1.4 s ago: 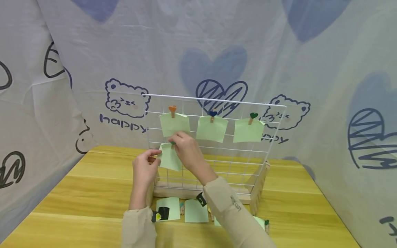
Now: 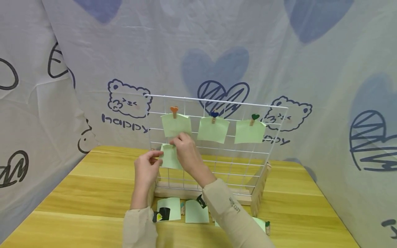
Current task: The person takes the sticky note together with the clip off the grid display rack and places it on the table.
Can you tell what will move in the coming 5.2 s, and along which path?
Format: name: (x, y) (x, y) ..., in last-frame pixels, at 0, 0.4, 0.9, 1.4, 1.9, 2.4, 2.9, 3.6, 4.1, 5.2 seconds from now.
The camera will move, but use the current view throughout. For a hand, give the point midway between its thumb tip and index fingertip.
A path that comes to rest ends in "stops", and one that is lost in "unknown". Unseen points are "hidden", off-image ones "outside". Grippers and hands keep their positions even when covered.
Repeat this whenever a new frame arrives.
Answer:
light green sticky note: (171, 157) (171, 158) (170, 159) (170, 162) (165, 171) (157, 190) (150, 205) (138, 223) (132, 231) (132, 236)
teal heart clip: (174, 145) (174, 145) (174, 145) (175, 146) (174, 154) (170, 173) (165, 188) (155, 211) (152, 226) (150, 233)
left hand: (163, 155) (162, 155) (161, 156) (159, 158) (153, 168) (147, 184) (141, 196) (131, 213) (125, 221) (126, 226)
right hand: (174, 143) (174, 143) (174, 143) (175, 143) (176, 151) (171, 168) (167, 183) (158, 203) (154, 216) (152, 222)

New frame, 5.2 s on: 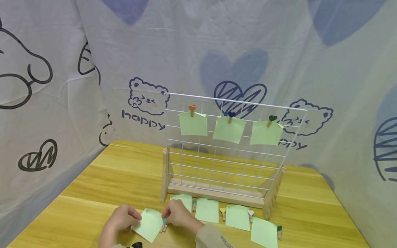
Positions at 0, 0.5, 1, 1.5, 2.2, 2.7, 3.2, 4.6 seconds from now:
left hand: (141, 217) (141, 214) (152, 200) (161, 190) (171, 177) (175, 169) (177, 161) (178, 128)
right hand: (165, 215) (165, 216) (167, 206) (174, 193) (185, 181) (187, 173) (192, 157) (195, 113)

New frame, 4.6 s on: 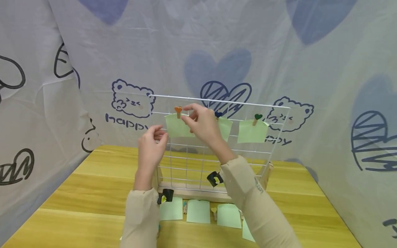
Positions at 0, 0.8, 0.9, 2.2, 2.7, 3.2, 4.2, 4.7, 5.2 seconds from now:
light green sticky note: (178, 127) (178, 128) (178, 128) (177, 133) (175, 153) (173, 160) (174, 189) (173, 204) (172, 217)
orange heart clip: (179, 112) (178, 111) (178, 111) (182, 112) (191, 127) (196, 143) (197, 179) (195, 198) (195, 210)
left hand: (165, 130) (167, 124) (168, 124) (167, 133) (163, 152) (161, 159) (162, 182) (164, 193) (165, 204)
right hand: (182, 114) (178, 110) (178, 111) (182, 112) (192, 127) (197, 142) (196, 175) (193, 192) (196, 204)

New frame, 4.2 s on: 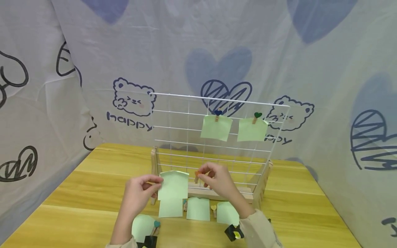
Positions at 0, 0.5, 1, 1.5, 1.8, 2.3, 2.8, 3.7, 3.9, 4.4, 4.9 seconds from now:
light green sticky note: (174, 186) (173, 201) (173, 214) (172, 229) (174, 232) (176, 232) (177, 234) (184, 230) stops
orange heart clip: (197, 177) (195, 196) (195, 208) (197, 223) (197, 229) stops
left hand: (163, 180) (164, 190) (165, 201) (165, 215) (166, 219) (167, 221) (166, 220) (183, 185) (182, 178) (188, 161) (195, 144)
right hand: (196, 173) (193, 190) (196, 201) (197, 213) (197, 218) (198, 222) (198, 220) (208, 180) (211, 172) (215, 153) (222, 132)

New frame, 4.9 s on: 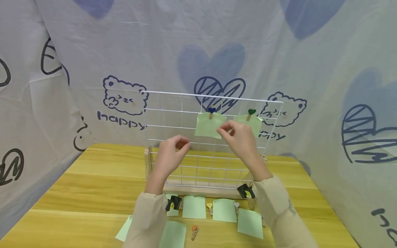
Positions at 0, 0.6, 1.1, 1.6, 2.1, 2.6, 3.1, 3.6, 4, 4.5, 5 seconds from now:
light green sticky note: (210, 125) (210, 125) (210, 125) (210, 127) (210, 127) (209, 127) (210, 128) (211, 130) (211, 134) (209, 142) (206, 155)
dark blue heart clip: (212, 112) (212, 112) (211, 112) (212, 113) (212, 114) (211, 113) (213, 111) (219, 110) (225, 117) (227, 125) (227, 140)
left hand: (189, 143) (196, 129) (199, 128) (200, 127) (201, 127) (200, 128) (199, 130) (199, 132) (199, 135) (198, 143) (196, 155)
right hand: (216, 129) (215, 108) (210, 109) (211, 110) (211, 112) (213, 112) (216, 109) (222, 110) (226, 116) (227, 124) (227, 138)

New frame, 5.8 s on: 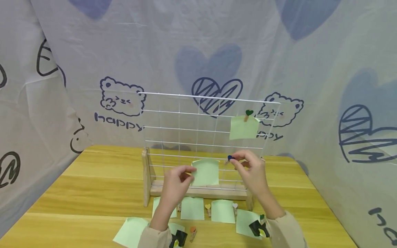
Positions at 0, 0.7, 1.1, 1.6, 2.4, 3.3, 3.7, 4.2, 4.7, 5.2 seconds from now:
light green sticky note: (205, 172) (207, 188) (209, 197) (213, 211) (212, 225) (213, 235) stops
dark blue heart clip: (229, 160) (232, 179) (231, 194) (231, 210) (231, 231) (231, 239) stops
left hand: (194, 171) (196, 184) (198, 193) (202, 204) (202, 217) (203, 228) (203, 230) (203, 226) (206, 220) (208, 212)
right hand: (228, 157) (230, 175) (229, 189) (229, 203) (229, 222) (228, 229) (228, 229) (228, 228) (229, 223) (233, 214)

